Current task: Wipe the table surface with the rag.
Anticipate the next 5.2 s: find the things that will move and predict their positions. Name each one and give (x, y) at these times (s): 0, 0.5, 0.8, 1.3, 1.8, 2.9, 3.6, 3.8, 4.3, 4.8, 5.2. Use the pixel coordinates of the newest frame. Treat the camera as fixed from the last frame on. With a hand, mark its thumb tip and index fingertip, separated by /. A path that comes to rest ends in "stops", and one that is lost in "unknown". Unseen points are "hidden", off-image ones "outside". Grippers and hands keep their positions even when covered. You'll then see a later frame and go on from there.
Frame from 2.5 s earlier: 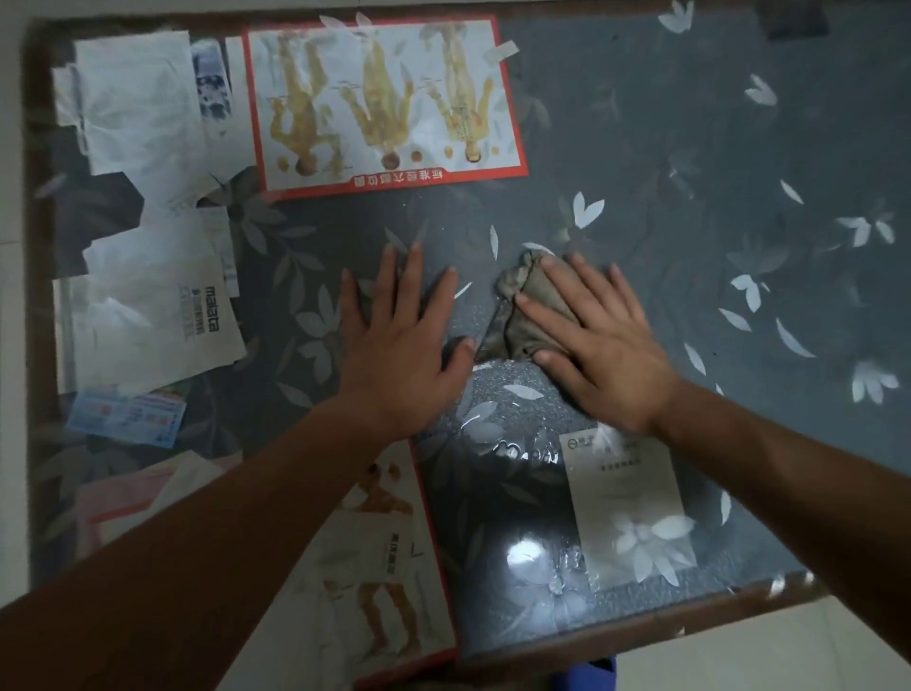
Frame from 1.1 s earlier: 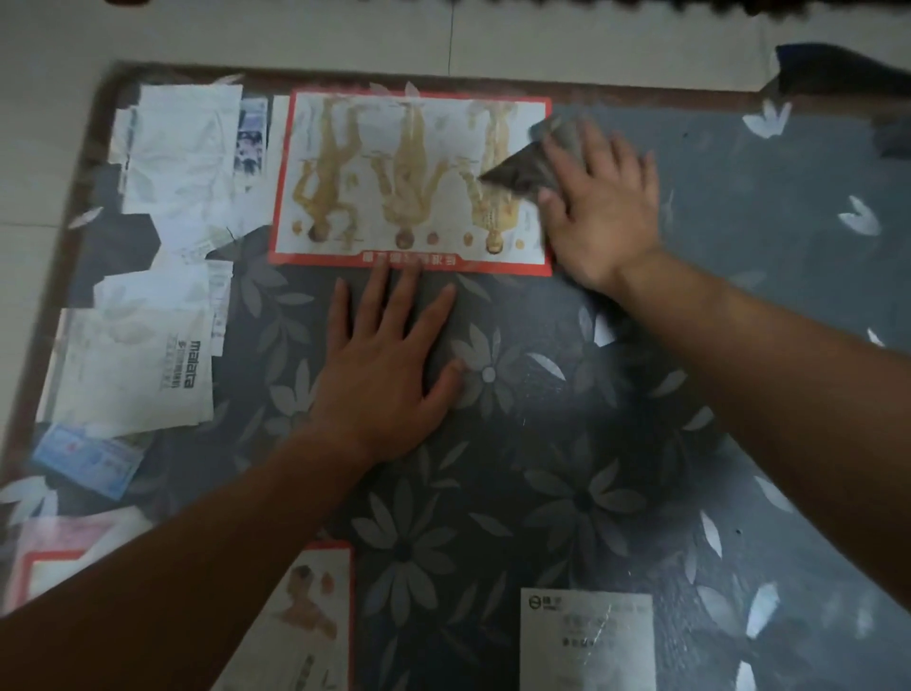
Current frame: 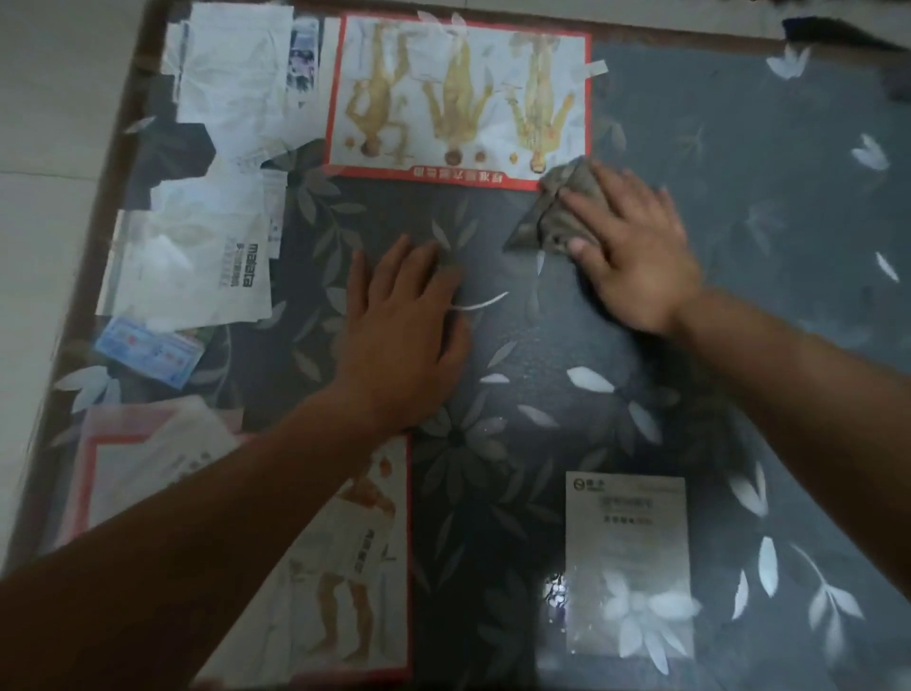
gray cloth rag: (564, 211) (575, 310) (514, 461) (436, 534) (369, 523) (452, 236) (346, 56) (344, 61) (216, 25) (230, 71) (321, 158)
left hand: (457, 318)/(449, 274) (425, 440)/(428, 368) (385, 501)/(399, 434) (361, 509)/(379, 442) (332, 424)/(344, 355) (346, 333)/(323, 267) (308, 245)/(292, 178) (305, 247)/(290, 179) (254, 258)/(236, 202) (222, 273)/(201, 226) (207, 280)/(194, 224)
right hand: (573, 242)/(563, 192) (597, 334)/(588, 290) (544, 489)/(535, 434) (427, 582)/(441, 506) (373, 573)/(374, 501) (455, 264)/(447, 212) (350, 91)/(352, 39) (353, 87)/(351, 37) (227, 50)/(218, 4) (245, 101)/(240, 52) (331, 190)/(333, 139)

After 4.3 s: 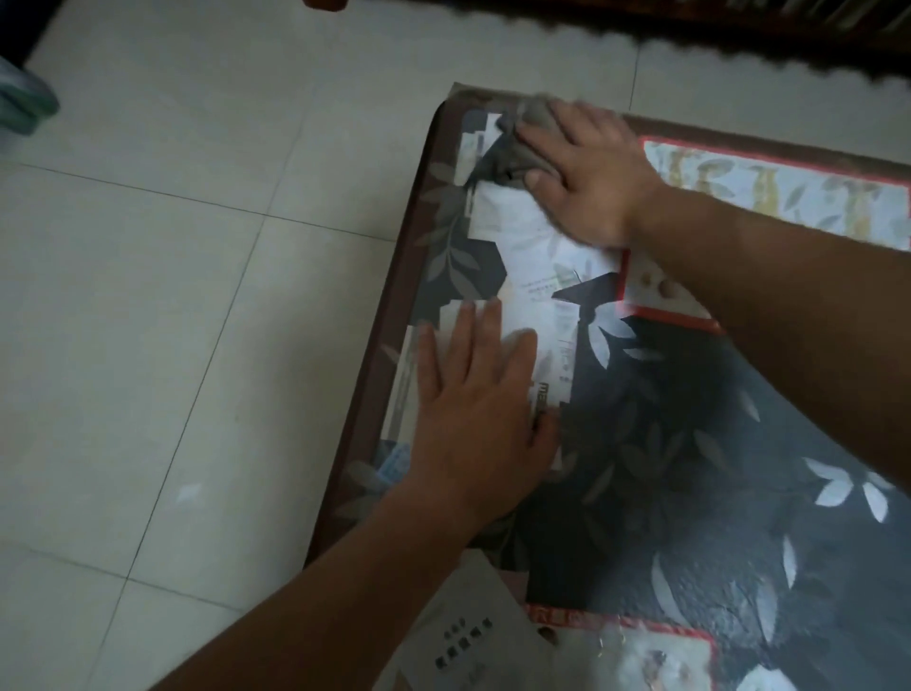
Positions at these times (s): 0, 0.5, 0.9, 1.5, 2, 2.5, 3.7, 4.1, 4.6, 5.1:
gray cloth rag: (521, 145) (535, 197) (626, 301) (536, 522) (434, 409) (571, 497) outside outside (393, 508) outside
left hand: (551, 404)/(525, 333) (515, 415)/(488, 354) (503, 423)/(480, 351) (472, 590)/(451, 500) (467, 612)/(406, 506) (467, 634)/(419, 511) outside outside outside/(296, 680) outside/(332, 671)
right hand: (531, 173)/(522, 122) (551, 231)/(545, 176) (640, 341)/(637, 280) (557, 579)/(527, 510) (459, 441)/(432, 385) (599, 541)/(578, 471) outside outside (397, 553)/(401, 476) outside

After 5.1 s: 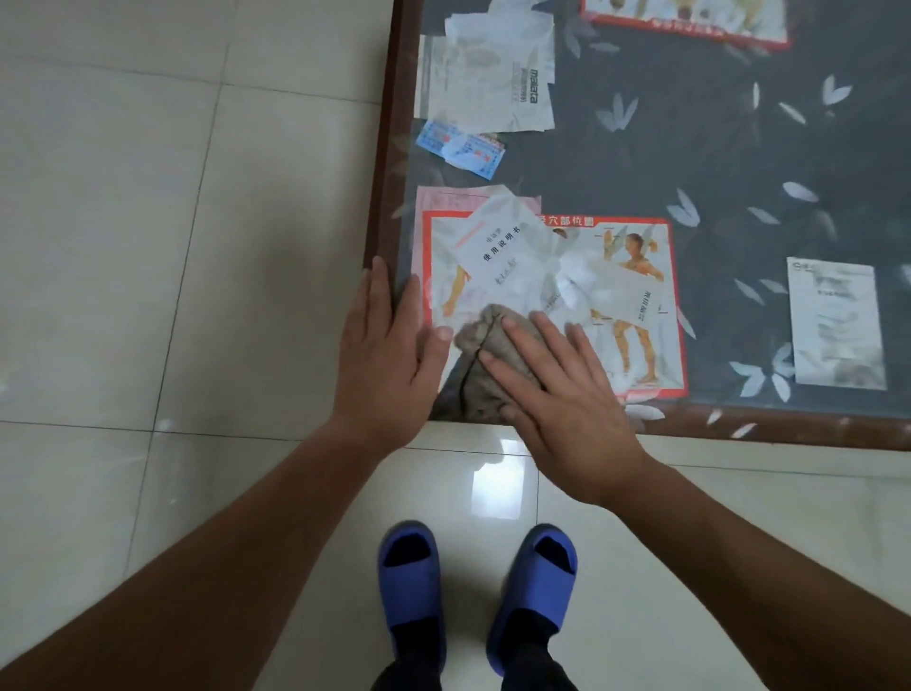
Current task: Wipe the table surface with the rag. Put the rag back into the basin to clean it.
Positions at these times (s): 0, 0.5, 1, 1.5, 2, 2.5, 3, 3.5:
gray cloth rag: (487, 365) (611, 338) outside outside outside outside outside outside
left hand: (433, 322)/(409, 275) (528, 353)/(532, 303) (672, 370)/(660, 327) outside outside outside outside outside
right hand: (509, 400)/(491, 350) (608, 377)/(616, 328) outside outside outside outside outside outside

